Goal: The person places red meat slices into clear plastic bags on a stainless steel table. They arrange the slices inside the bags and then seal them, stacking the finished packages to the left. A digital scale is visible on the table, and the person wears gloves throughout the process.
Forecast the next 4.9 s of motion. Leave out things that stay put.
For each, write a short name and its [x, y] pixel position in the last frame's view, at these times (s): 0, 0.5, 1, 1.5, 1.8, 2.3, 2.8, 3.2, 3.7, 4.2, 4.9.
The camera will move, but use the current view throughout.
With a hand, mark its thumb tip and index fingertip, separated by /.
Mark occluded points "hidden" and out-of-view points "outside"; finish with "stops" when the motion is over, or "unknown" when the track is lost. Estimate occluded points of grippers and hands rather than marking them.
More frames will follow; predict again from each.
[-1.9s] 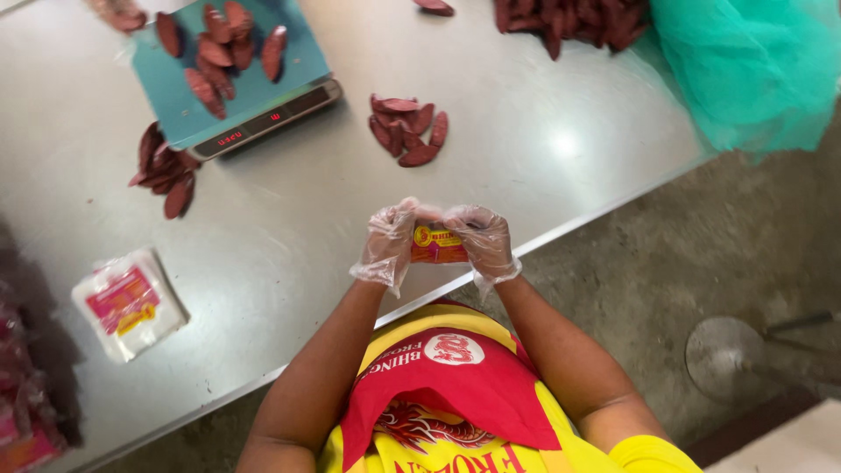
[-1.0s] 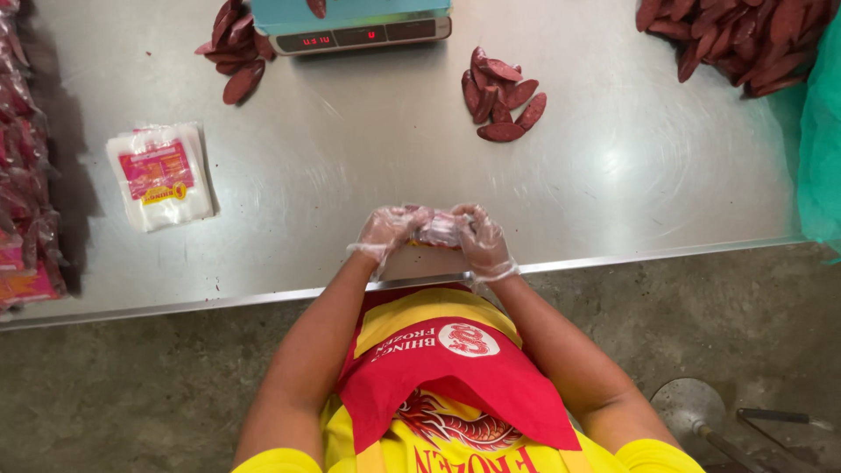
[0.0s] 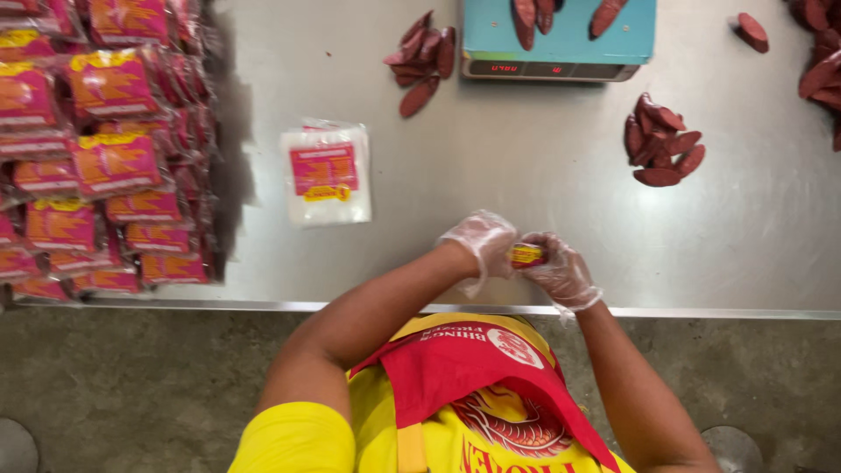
pink-labelled plastic bag of meat slices: [526, 255] [217, 29] hidden hidden hidden hidden hidden hidden hidden hidden hidden
pink-labelled clear plastic bag: [326, 175] [326, 175] [326, 175] [326, 175] [326, 175] [326, 175] [347, 193] [388, 242] [383, 256] [404, 218] [451, 213]
bunch of red meat slices: [422, 63] [422, 63] [422, 63] [453, 51] [446, 122] [437, 221] stops
left hand: [510, 272]/[497, 251] [219, 65]/[191, 40] outside [464, 54]/[471, 34] [455, 141]/[455, 135] [368, 211]/[354, 201] [340, 193]/[338, 195] [377, 248]/[375, 228] [397, 232]/[402, 228] [403, 209]/[412, 200] [446, 250]/[457, 231]
right hand: [517, 268]/[527, 240] [443, 220]/[445, 210] [431, 204]/[432, 198] [436, 202]/[438, 196] [447, 190]/[469, 173] [469, 199]/[465, 198] [376, 231]/[381, 198] [405, 233]/[399, 226] [415, 249]/[410, 243] [393, 239]/[419, 254] [453, 246]/[451, 239]

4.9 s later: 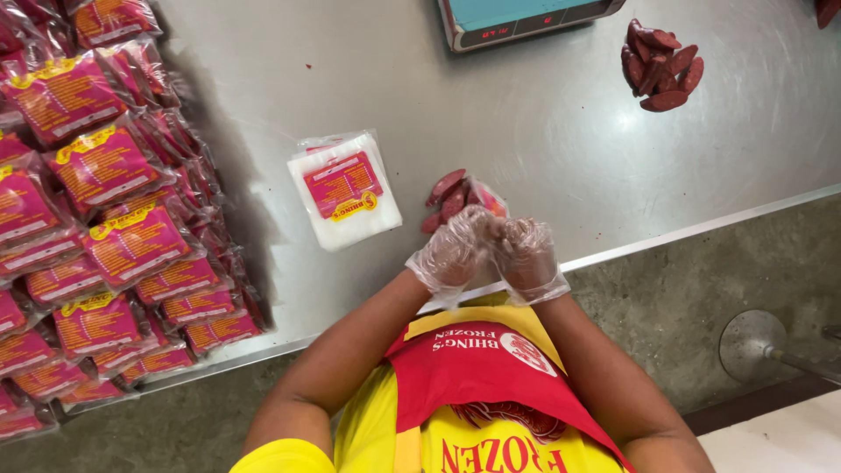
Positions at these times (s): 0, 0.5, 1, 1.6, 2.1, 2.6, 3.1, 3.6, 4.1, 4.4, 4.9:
pink-labelled clear plastic bag: [486, 206] [584, 193] [554, 209] [535, 210] [551, 201] [543, 210] [549, 207] [551, 212] [536, 208] stops
red meat slice: hidden [455, 187] [549, 268] hidden hidden hidden hidden hidden hidden hidden hidden
red meat slice: hidden hidden hidden hidden hidden hidden hidden hidden [532, 266] [531, 244] hidden
left hand: [486, 243]/[496, 222] [459, 196]/[460, 183] [546, 279]/[541, 276] [531, 248]/[525, 247] [545, 211]/[548, 209] [544, 231]/[544, 223] [546, 223]/[540, 214] [473, 232]/[453, 207] [525, 285]/[520, 273] [527, 261]/[526, 259] [541, 245]/[544, 250]
right hand: [492, 236]/[491, 232] [594, 209]/[589, 201] [550, 219]/[566, 216] [552, 244]/[542, 223] [568, 230]/[561, 216] [566, 232]/[565, 208] [566, 233]/[566, 207] [560, 232]/[569, 206] [558, 224]/[556, 198] [566, 225]/[557, 200] [555, 233]/[551, 213]

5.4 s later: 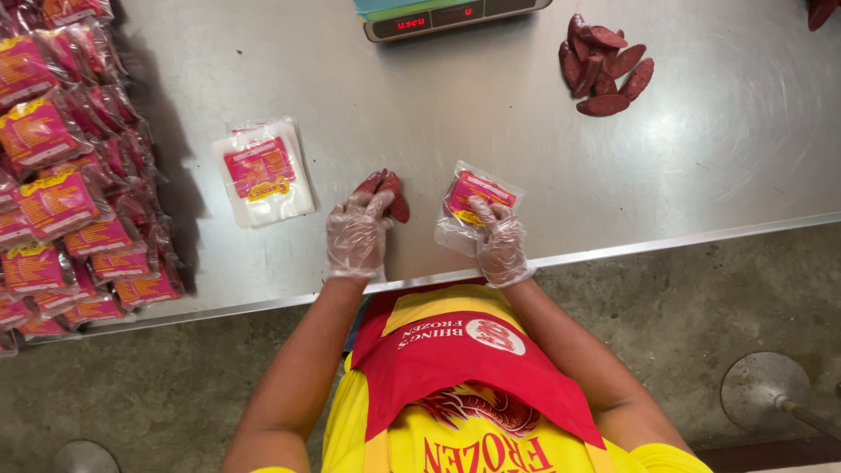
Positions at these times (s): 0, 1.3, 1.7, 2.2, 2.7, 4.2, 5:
pink-labelled clear plastic bag: [477, 205] [475, 199] [489, 220] [486, 220] [479, 224] [490, 223] [518, 217]
red meat slice: hidden [405, 188] [405, 188] [438, 192] [464, 266] hidden hidden
red meat slice: hidden hidden hidden hidden [354, 203] hidden [481, 270]
left hand: [392, 227]/[389, 203] [477, 235]/[475, 233] [401, 209]/[395, 200] [428, 206]/[417, 204] [448, 282]/[444, 273] [373, 218]/[376, 192] [473, 280]/[477, 277]
right hand: [484, 230]/[474, 200] [473, 252]/[463, 220] [503, 244]/[501, 231] [503, 236]/[496, 228] [505, 218]/[495, 223] [464, 262]/[466, 222] [507, 254]/[510, 232]

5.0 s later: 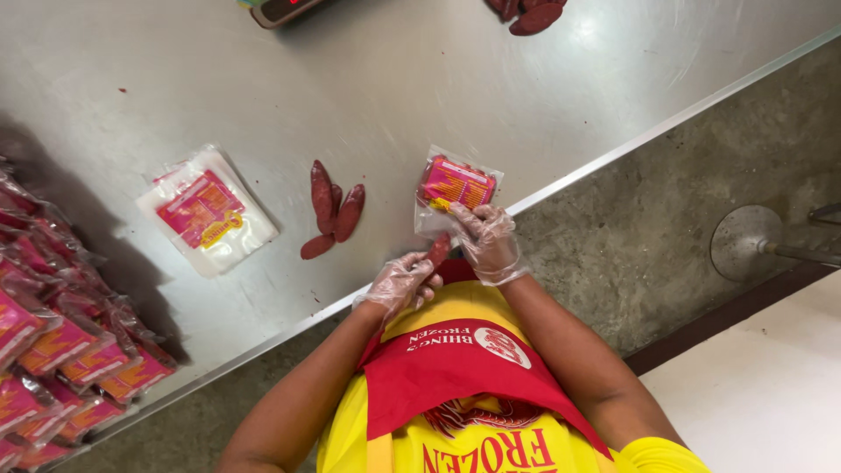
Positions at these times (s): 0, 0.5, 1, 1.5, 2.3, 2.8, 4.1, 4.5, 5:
pink-labelled clear plastic bag: [456, 188] [458, 186] [462, 186] [452, 192] [431, 189] [441, 185] [461, 176] [463, 177] [450, 180]
red meat slice: [317, 246] [317, 246] [316, 243] [365, 273] hidden hidden hidden hidden hidden
red meat slice: [350, 213] [350, 213] [350, 213] [350, 213] [350, 213] [334, 200] hidden hidden hidden
red meat slice: [321, 196] [321, 196] [321, 196] [321, 196] [321, 196] [321, 196] [321, 196] [343, 189] hidden
left hand: [430, 265]/[436, 258] [449, 226]/[454, 225] [368, 243]/[365, 243] [367, 277]/[354, 279] [406, 230]/[405, 215] [325, 206]/[324, 199] [370, 209]/[358, 192] [339, 208]/[335, 198] [445, 226]/[453, 216]
right hand: [456, 229]/[453, 207] [449, 236]/[443, 218] [450, 236]/[450, 210] [438, 230]/[429, 208] [416, 233]/[404, 215] [437, 224]/[430, 200] [454, 230]/[461, 202] [462, 217]/[463, 195] [455, 223]/[453, 201]

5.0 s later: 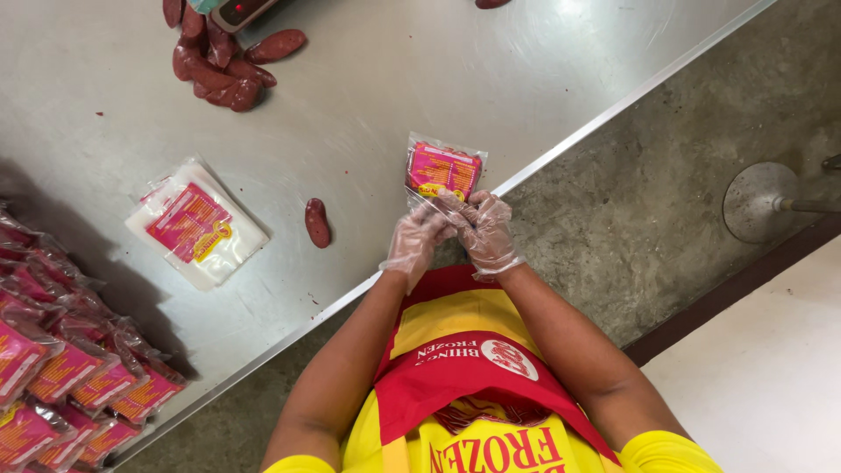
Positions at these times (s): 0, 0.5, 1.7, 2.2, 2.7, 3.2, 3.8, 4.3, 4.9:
pink-labelled clear plastic bag: [442, 173] [443, 174] [439, 179] [442, 183] [437, 174] [433, 200] [433, 218] [457, 258] [434, 241]
left hand: [443, 221]/[450, 210] [357, 233]/[332, 211] [421, 213]/[423, 215] [438, 227]/[436, 186] [429, 216]/[431, 179] [405, 190]/[419, 183] [448, 194]/[433, 200] [439, 267]/[452, 178] [410, 190]/[428, 206]
right hand: [451, 218]/[446, 196] [446, 221]/[449, 186] [438, 227]/[427, 206] [466, 222]/[464, 203] [464, 206]/[462, 196] [465, 200]/[453, 189] [475, 200]/[479, 188] [482, 225]/[440, 224] [448, 257]/[453, 222]

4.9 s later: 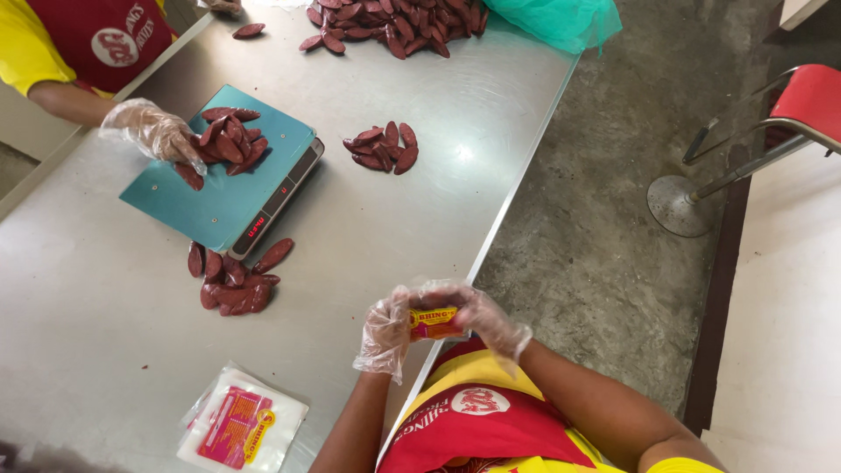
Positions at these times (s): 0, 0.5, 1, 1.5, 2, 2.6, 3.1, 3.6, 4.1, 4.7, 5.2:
pink-labelled clear plastic bag: [435, 322] [400, 304] [394, 326] [402, 313] [387, 326] [371, 346] [365, 384] outside hidden hidden hidden
bunch of red meat slices: [236, 280] [236, 280] [236, 280] [236, 280] [236, 280] [236, 280] [236, 280] [236, 280] [236, 280] [236, 241] [315, 244]
left hand: [400, 292]/[419, 300] [394, 315]/[392, 302] [375, 321]/[378, 327] [385, 321]/[387, 303] [383, 329]/[377, 326] [346, 337]/[359, 339] [365, 385]/[357, 378] outside outside [219, 225]/[217, 221] [315, 237]/[308, 232]
right hand: [450, 326]/[441, 299] [407, 307]/[407, 304] [406, 313]/[409, 314] [395, 291]/[395, 281] [393, 310]/[386, 295] [377, 320]/[366, 306] [356, 353]/[351, 351] [367, 329]/[368, 329] [399, 292]/[389, 280] [387, 286]/[386, 276] [387, 277]/[387, 270]

